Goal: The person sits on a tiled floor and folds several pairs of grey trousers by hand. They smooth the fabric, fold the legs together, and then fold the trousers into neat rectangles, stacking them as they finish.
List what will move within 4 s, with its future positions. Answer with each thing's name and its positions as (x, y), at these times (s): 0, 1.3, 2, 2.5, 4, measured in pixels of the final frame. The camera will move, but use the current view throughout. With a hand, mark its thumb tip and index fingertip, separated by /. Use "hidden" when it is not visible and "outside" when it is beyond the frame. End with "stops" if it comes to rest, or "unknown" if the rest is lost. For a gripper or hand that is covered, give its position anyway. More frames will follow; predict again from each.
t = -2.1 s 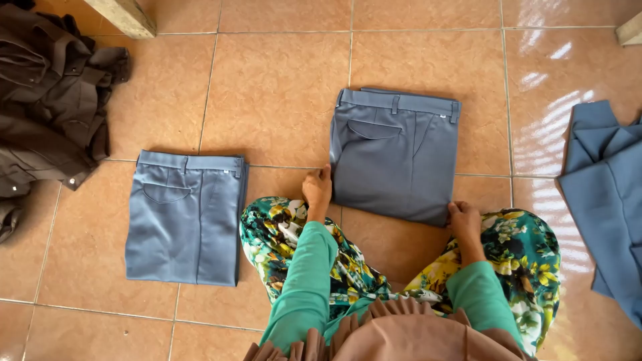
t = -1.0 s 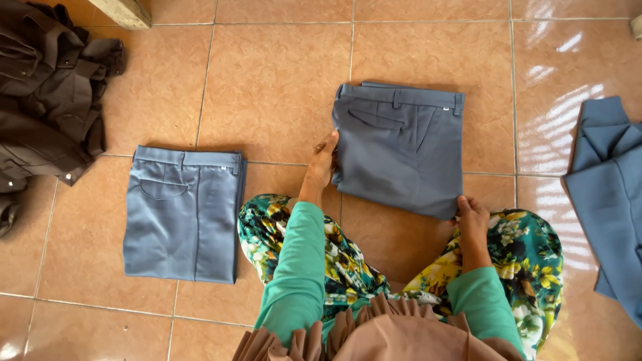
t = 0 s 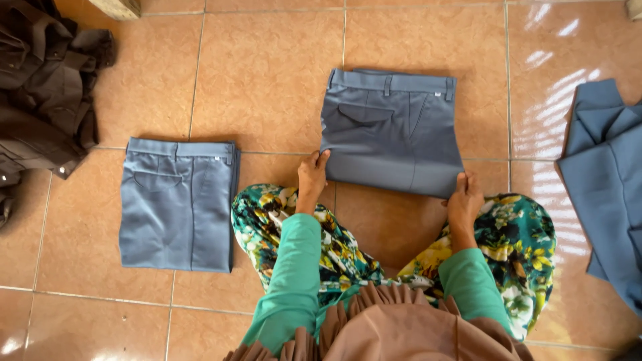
left hand: (326, 152)/(325, 161) (331, 116)/(326, 122) (341, 139)/(331, 117) (364, 127)/(362, 108) (323, 173)/(319, 176)
right hand: (464, 174)/(467, 175) (460, 113)/(464, 116) (468, 109)/(477, 107) (425, 135)/(443, 118) (440, 208)/(445, 209)

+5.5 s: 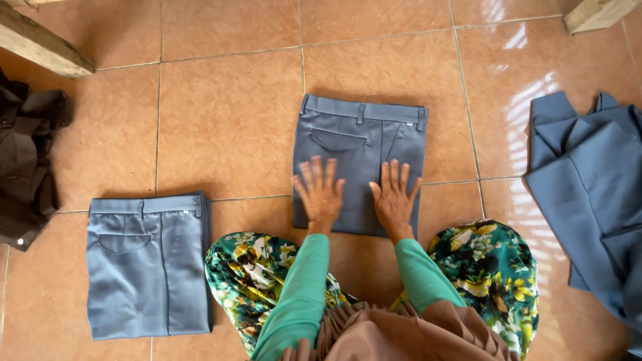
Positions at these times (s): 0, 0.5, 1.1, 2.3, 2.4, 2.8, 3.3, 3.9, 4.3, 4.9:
grey trousers: (359, 166) (359, 166) (362, 169) (180, 204) (149, 228) (144, 260) (141, 267) stops
left hand: (342, 180)/(332, 159) (343, 171)/(334, 149) (322, 167)/(292, 166) (117, 216)/(100, 219) (80, 246)/(60, 249) (89, 278)/(76, 281) (104, 287)/(47, 291) (168, 258)/(143, 260) (176, 241)/(149, 243) (222, 215)/(197, 206)
right hand: (371, 184)/(385, 163) (374, 173)/(386, 151) (403, 167)/(430, 146) (209, 197)/(228, 175) (174, 219)/(193, 196) (162, 263)/(191, 236) (178, 266)/(198, 232) (168, 250)/(159, 228) (177, 235)/(172, 210) (239, 212)/(239, 187)

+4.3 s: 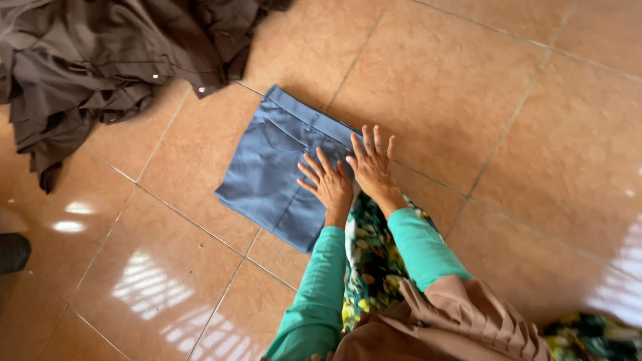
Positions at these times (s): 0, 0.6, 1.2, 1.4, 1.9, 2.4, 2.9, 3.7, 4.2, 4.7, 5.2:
left hand: (340, 163)/(318, 150) (396, 164)/(379, 144) (514, 214)/(502, 188) (574, 252)/(569, 224) outside outside outside outside outside (536, 193)/(512, 186) (559, 188)/(521, 189)
right hand: (347, 158)/(353, 134) (410, 170)/(427, 149) (537, 228)/(563, 219) (602, 268)/(631, 265) outside outside outside outside outside (598, 228)/(601, 211) (520, 239)/(534, 227)

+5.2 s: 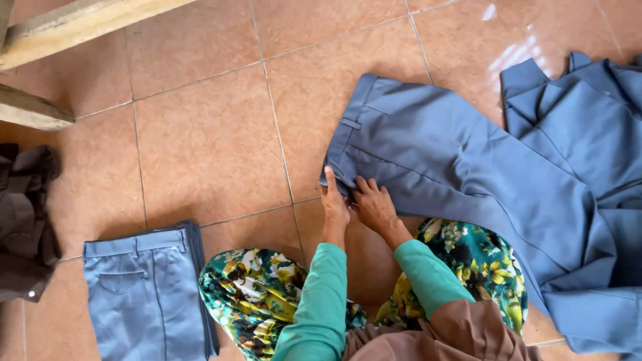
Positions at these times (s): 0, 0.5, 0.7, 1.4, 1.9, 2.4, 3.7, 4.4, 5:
grey trousers: (487, 180) (439, 170) (392, 166) (356, 172) (333, 172) (331, 171) (290, 174) (291, 168) (296, 174)
left hand: (328, 162)/(325, 173) (283, 178)/(277, 179) (234, 197)/(232, 200) (304, 192)/(306, 205) (241, 214)/(254, 217) (327, 184)/(332, 197) (249, 210)/(250, 224) (257, 206)/(256, 219) (287, 221)/(290, 212)
right hand: (352, 208)/(354, 192) (349, 205)/(344, 204) (335, 211)/(334, 214) (318, 215)/(320, 216) (356, 213)/(354, 215) (364, 208)/(361, 208) (401, 143)/(409, 145) (423, 150)/(430, 142) (415, 173)/(423, 165)

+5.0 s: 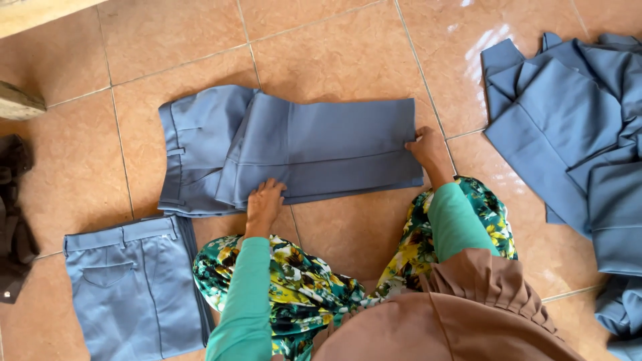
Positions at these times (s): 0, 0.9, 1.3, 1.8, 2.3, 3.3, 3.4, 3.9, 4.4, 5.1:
grey trousers: (289, 150) (285, 151) (285, 151) (285, 151) (285, 151) (288, 154) (288, 154) (330, 146) (330, 141) (301, 151)
left hand: (282, 199)/(284, 189) (316, 168)/(316, 160) (293, 136)/(278, 117) (323, 143)/(318, 123) (329, 152)/(320, 133) (309, 162)/(295, 146) (309, 163)/(295, 147) (403, 156)/(392, 137) (434, 140)/(434, 143) (314, 162)/(300, 159)
right hand: (407, 145)/(415, 138) (381, 138)/(389, 117) (354, 135)/(360, 117) (333, 139)/(334, 121) (338, 147)/(339, 129) (392, 149)/(414, 134) (392, 147)/(411, 137) (470, 105)/(469, 84) (431, 107)/(435, 79) (385, 142)/(391, 123)

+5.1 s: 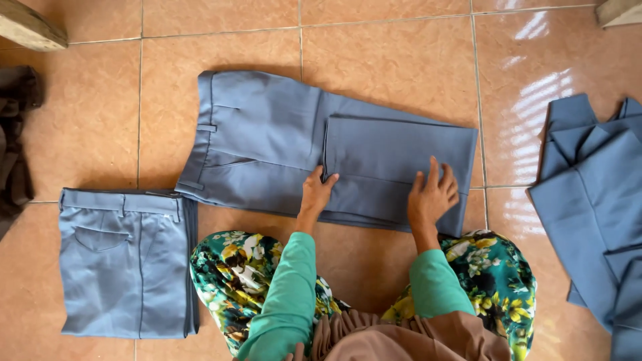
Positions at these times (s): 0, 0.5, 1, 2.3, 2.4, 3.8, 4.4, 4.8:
grey trousers: (328, 160) (329, 153) (329, 153) (329, 153) (329, 153) (367, 170) stops
left hand: (338, 175)/(323, 167) (335, 184)/(313, 166) (356, 165)/(356, 146) (369, 161)/(366, 141) (362, 170)/(356, 148) (307, 154)/(313, 166) (294, 193)/(284, 188) (304, 203)/(294, 182)
right hand: (421, 176)/(433, 159) (425, 174)/(438, 158) (426, 168)/(440, 151) (427, 157)/(437, 140) (439, 161)/(455, 146) (339, 177)/(342, 168) (386, 202)/(397, 185) (395, 192)/(402, 174)

